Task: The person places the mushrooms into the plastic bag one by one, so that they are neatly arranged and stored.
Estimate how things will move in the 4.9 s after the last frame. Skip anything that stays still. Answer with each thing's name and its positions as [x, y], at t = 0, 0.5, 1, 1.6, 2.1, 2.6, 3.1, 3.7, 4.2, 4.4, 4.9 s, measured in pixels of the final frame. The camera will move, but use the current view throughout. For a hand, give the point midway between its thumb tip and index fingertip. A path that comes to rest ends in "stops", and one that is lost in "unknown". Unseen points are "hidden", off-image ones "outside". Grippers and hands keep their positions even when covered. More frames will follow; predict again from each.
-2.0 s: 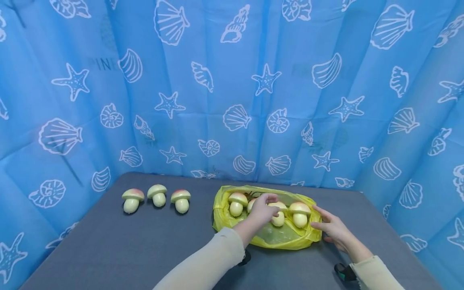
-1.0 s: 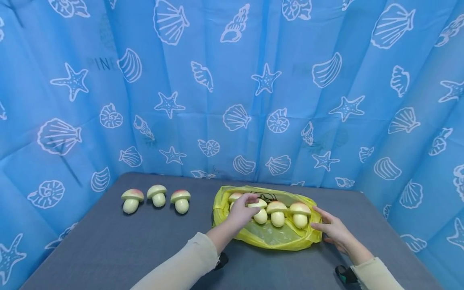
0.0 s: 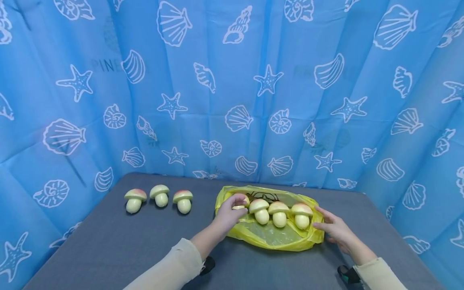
left hand: [252, 204] [242, 204] [231, 202] [224, 202] [216, 202] [204, 201] [193, 200] [186, 200] [182, 202] [179, 203] [173, 205]

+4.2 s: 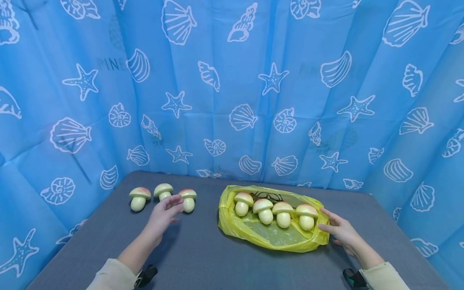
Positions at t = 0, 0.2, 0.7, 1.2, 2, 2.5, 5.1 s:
left hand: [186, 201] [183, 202] [177, 204] [170, 204] [158, 204] [143, 202] unknown

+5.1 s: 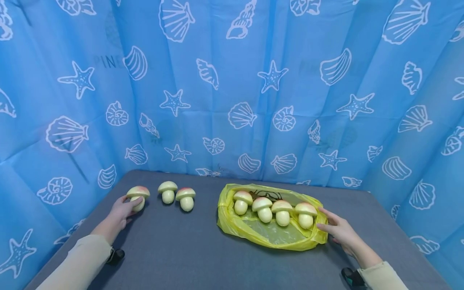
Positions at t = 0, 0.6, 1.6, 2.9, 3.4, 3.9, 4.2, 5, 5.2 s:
cream mushroom with pink-tinged cap: hidden [140, 197] [153, 204] [181, 207] [195, 207] [215, 204] [223, 202] [251, 210] [249, 215]

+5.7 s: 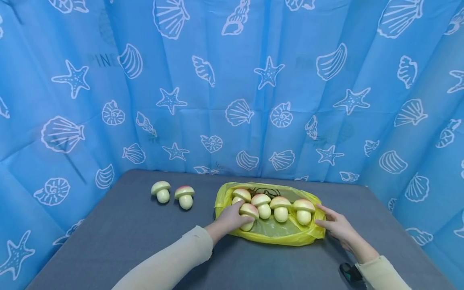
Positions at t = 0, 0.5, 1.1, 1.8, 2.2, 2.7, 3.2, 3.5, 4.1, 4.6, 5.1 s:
left hand: [253, 209] [250, 208] [241, 204] [214, 199] [196, 194] [173, 186] [162, 184] [161, 185] [163, 186] [164, 187] [159, 191]

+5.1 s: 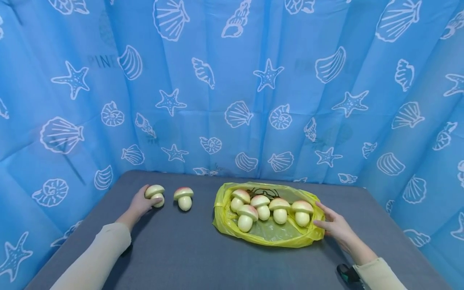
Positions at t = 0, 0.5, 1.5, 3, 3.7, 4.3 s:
cream mushroom with pale cap: [155, 195] [152, 198] [163, 203] [199, 212] [210, 212] [222, 215]
left hand: [158, 192] [155, 195] [166, 200] [202, 208] [213, 208] [225, 212]

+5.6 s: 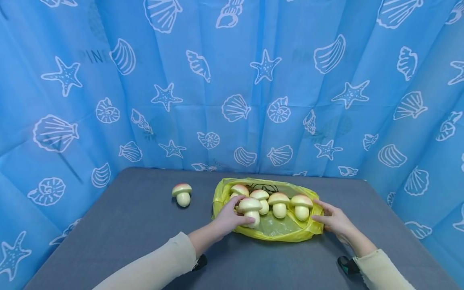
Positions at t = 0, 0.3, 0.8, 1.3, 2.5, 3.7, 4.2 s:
cream mushroom with pale cap: [250, 211] [263, 213] [269, 218] [270, 221] stops
left hand: [255, 208] [268, 210] [275, 214] [274, 215] [237, 203] [193, 190] [180, 188]

